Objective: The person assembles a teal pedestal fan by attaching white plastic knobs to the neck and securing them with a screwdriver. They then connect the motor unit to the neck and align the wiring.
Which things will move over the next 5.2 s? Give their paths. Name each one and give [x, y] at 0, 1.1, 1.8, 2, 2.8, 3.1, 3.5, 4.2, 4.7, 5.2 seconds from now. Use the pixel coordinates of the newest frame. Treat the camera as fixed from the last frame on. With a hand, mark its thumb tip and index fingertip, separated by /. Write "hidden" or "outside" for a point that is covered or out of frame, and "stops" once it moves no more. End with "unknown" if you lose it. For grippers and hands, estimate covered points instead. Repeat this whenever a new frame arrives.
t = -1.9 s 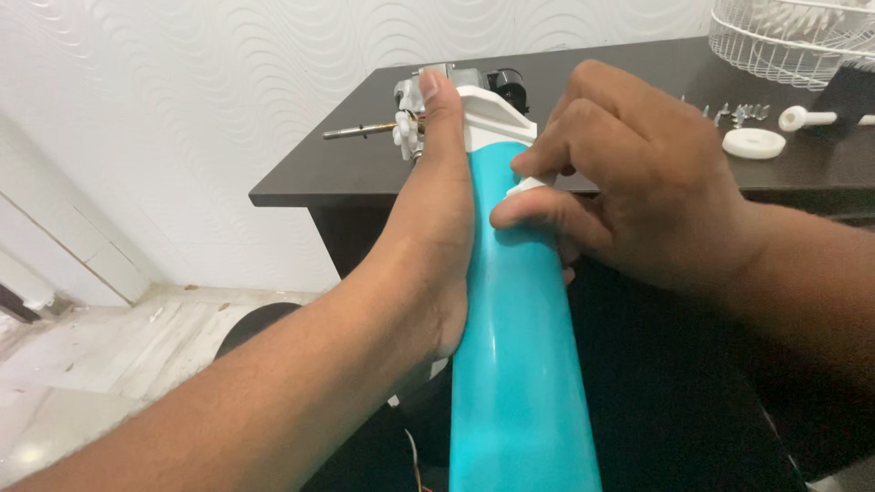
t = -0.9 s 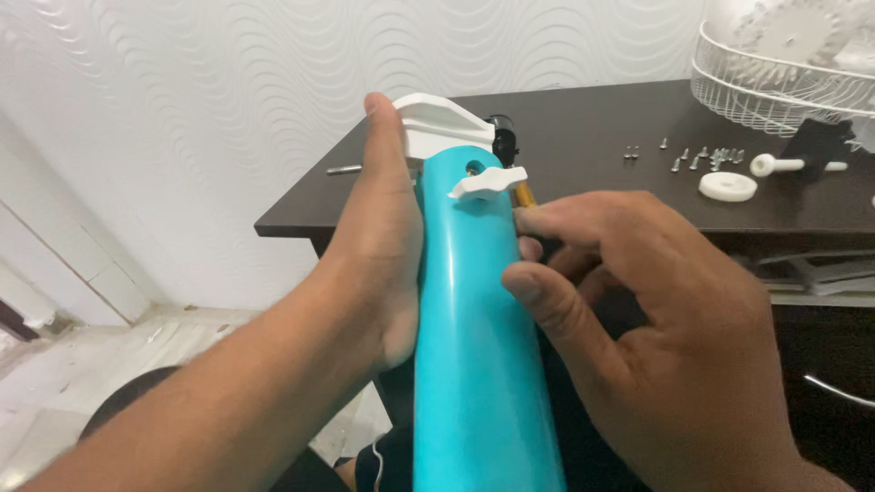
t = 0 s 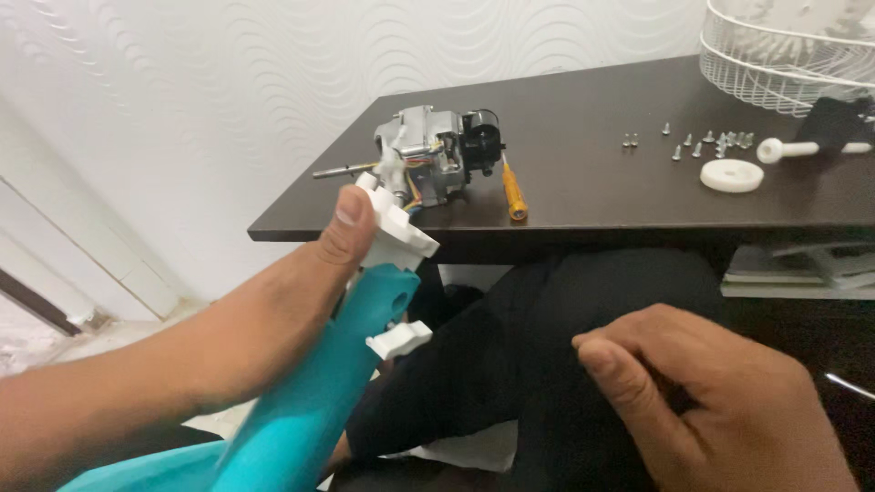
teal fan stand with white neck joint: [308, 403] [253, 348] [187, 352] [156, 354] [200, 405] [195, 423] [204, 412] [176, 410] [92, 399] [158, 368]
white plastic wing knob: [399, 340] [292, 319] [271, 275] [232, 267] [161, 340] [175, 359] [181, 349] [132, 341] [0, 323] [128, 293]
metal fan motor with shaft: [435, 153] [424, 154] [422, 132] [408, 92] outside outside outside outside outside [113, 58]
left hand: [341, 195]/[375, 294] [272, 249]/[295, 287] [298, 228]/[339, 263] [268, 216]/[313, 243] [127, 226]/[287, 299] [179, 222]/[296, 306] [182, 227]/[284, 306] [163, 273]/[263, 265] outside/[266, 138] [128, 99]/[246, 119]
right hand: [597, 353]/[609, 370] [401, 144]/[433, 96] [417, 176]/[456, 129] [391, 138]/[432, 59] [157, 79]/outside [176, 63]/outside [152, 71]/outside [197, 184]/outside [177, 155]/outside [292, 165]/[272, 14]

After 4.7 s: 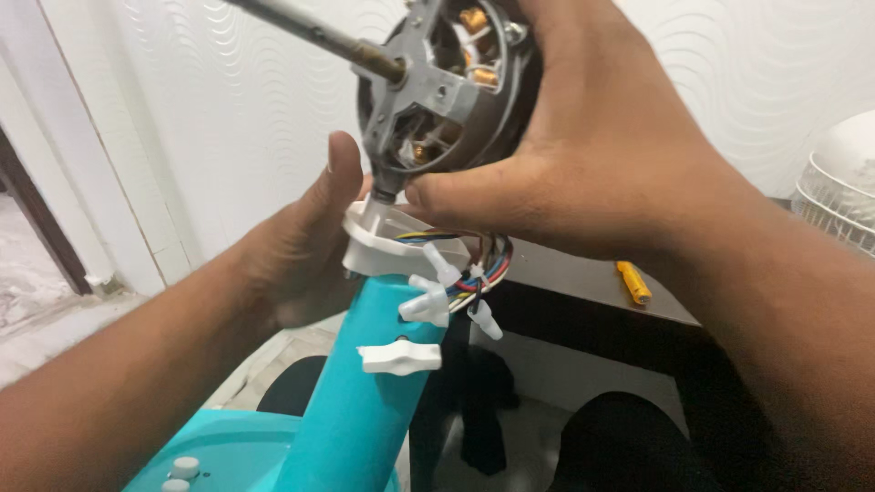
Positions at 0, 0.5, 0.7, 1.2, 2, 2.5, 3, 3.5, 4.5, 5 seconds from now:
teal fan stand with white neck joint: [353, 424] [355, 394] [345, 402] [457, 389] [475, 373] [471, 396] [476, 401] [492, 409] stops
white plastic wing knob: [401, 358] [394, 331] [384, 336] [516, 334] [517, 298] [514, 337] [533, 350] [561, 361] stops
metal fan motor with shaft: [444, 89] [430, 122] [397, 147] [555, 161] [531, 113] [561, 185] [623, 215] [649, 220] stops
left hand: [342, 154]/[461, 197] [390, 146]/[436, 173] [380, 173]/[412, 192] [536, 195]/[541, 218] [517, 144]/[525, 172] [555, 214]/[510, 208] [401, 181]/[438, 191] [431, 200]/[485, 209] [401, 191]/[542, 190] [396, 191]/[552, 192]
right hand: [433, 208]/[462, 17] [480, 228]/[508, 102] [579, 248]/[611, 193] [630, 269]/[657, 260] [527, 265]/[546, 244] [510, 290]/[537, 329] [535, 302]/[546, 324] [538, 278]/[525, 279] [577, 290]/[532, 308] [591, 283]/[534, 309]

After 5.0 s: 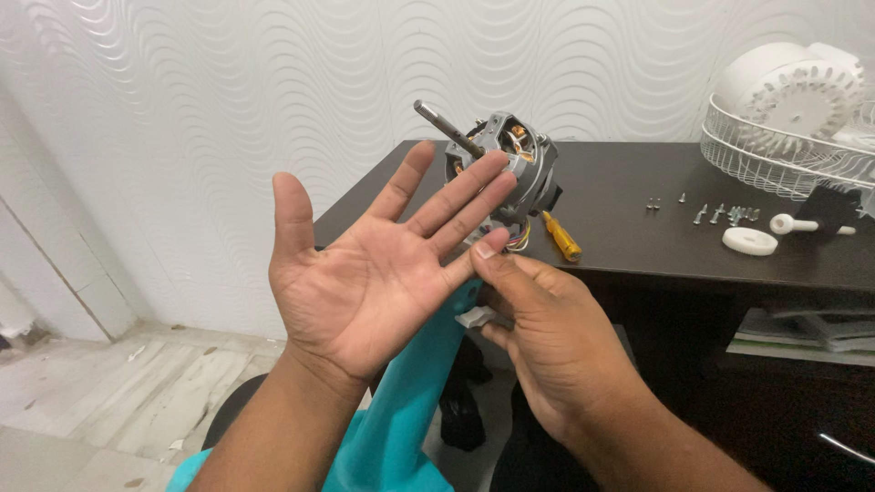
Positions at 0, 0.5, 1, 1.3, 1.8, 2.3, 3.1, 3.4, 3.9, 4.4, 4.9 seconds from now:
left hand: [273, 176]/[431, 152] [285, 178]/[476, 180] [285, 177]/[472, 171] [287, 176]/[474, 175] [294, 173]/[444, 175] [343, 189]/[352, 252] [232, 196]/[418, 152] [235, 207]/[392, 154] [238, 209]/[377, 159] [267, 187]/[339, 217] [254, 195]/[399, 163]
right hand: [491, 239]/[449, 275] [506, 225]/[469, 247] [494, 232]/[448, 273] [495, 236]/[451, 272] [503, 229]/[455, 269] [514, 227]/[466, 277] [524, 220]/[463, 268] [538, 217]/[466, 269] [682, 237]/[574, 267] [528, 264]/[514, 288] [437, 292]/[451, 286]

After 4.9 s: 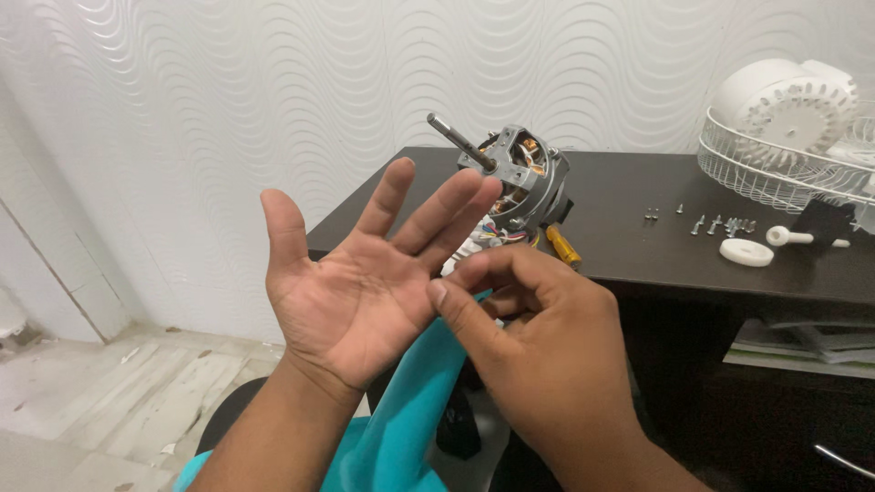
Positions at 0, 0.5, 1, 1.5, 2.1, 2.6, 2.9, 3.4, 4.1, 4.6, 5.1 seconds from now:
left hand: [260, 197]/[406, 168] [261, 194]/[419, 164] [268, 193]/[435, 164] [268, 192]/[436, 162] [278, 190]/[453, 172] [280, 191]/[458, 171] [283, 190]/[460, 171] [281, 190]/[463, 173] [288, 190]/[470, 173] stops
right hand: [442, 297]/[455, 290] [457, 296]/[467, 292] [453, 293]/[464, 294] [455, 287]/[464, 287] [463, 303]/[485, 299] [463, 303]/[477, 301] [462, 301]/[477, 306] [455, 311]/[465, 328] [466, 312]/[477, 324] [456, 339]/[458, 307] [475, 338]/[476, 322]

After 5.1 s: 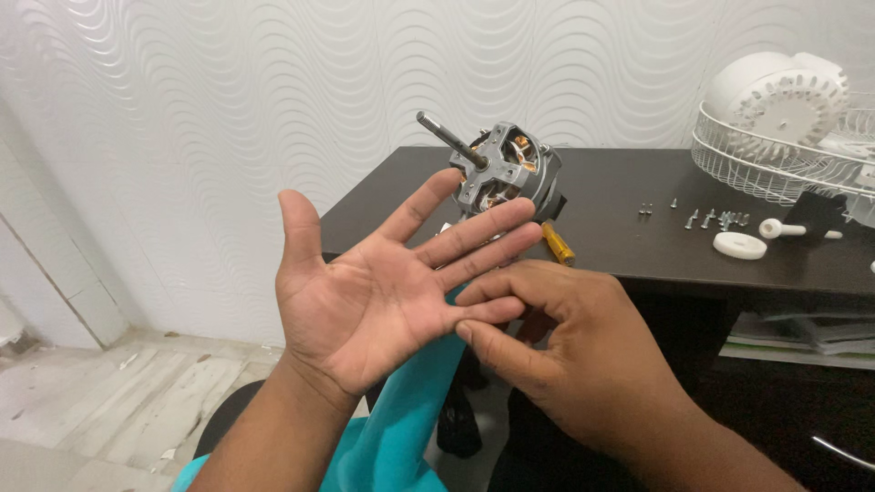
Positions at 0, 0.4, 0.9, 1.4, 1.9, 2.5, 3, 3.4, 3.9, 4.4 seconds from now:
left hand: [284, 189]/[459, 172] [277, 189]/[457, 167] [283, 191]/[467, 173] [402, 199]/[463, 242] [512, 319]/[524, 301] [508, 310]/[518, 302] [501, 300]/[509, 295] [336, 200]/[472, 189] [293, 196]/[472, 179] [295, 197]/[473, 179]
right hand: [469, 337]/[471, 321] [450, 350]/[459, 335] [479, 303]/[480, 291] [689, 158]/[571, 167] [744, 148]/[537, 181] [729, 157]/[538, 187] [733, 158]/[552, 190] [497, 281]/[497, 281] [475, 337]/[481, 334] [480, 328]/[489, 324]

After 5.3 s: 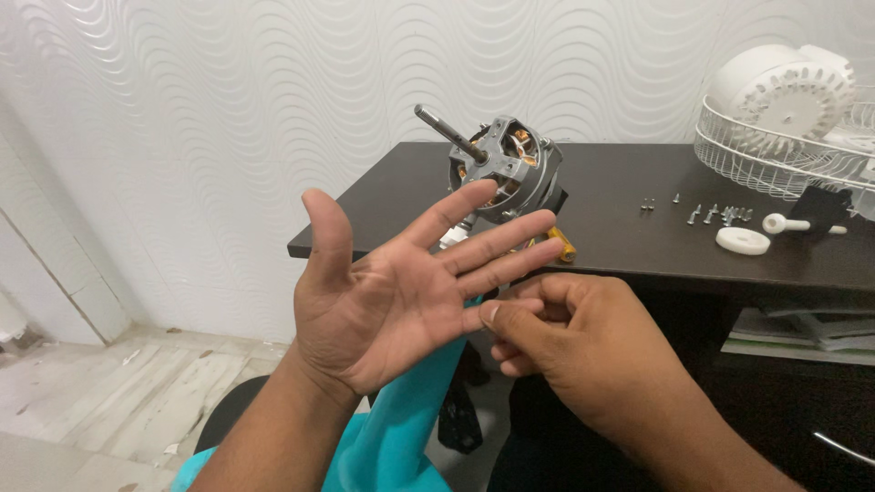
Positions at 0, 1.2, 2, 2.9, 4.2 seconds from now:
left hand: [308, 200]/[493, 190] [301, 200]/[490, 188] [306, 201]/[494, 193] [297, 196]/[487, 183] [280, 195]/[475, 170]
right hand: [490, 314]/[499, 334] [487, 316]/[498, 334] [475, 321]/[488, 317] [488, 314]/[491, 314] [489, 304]/[493, 295]

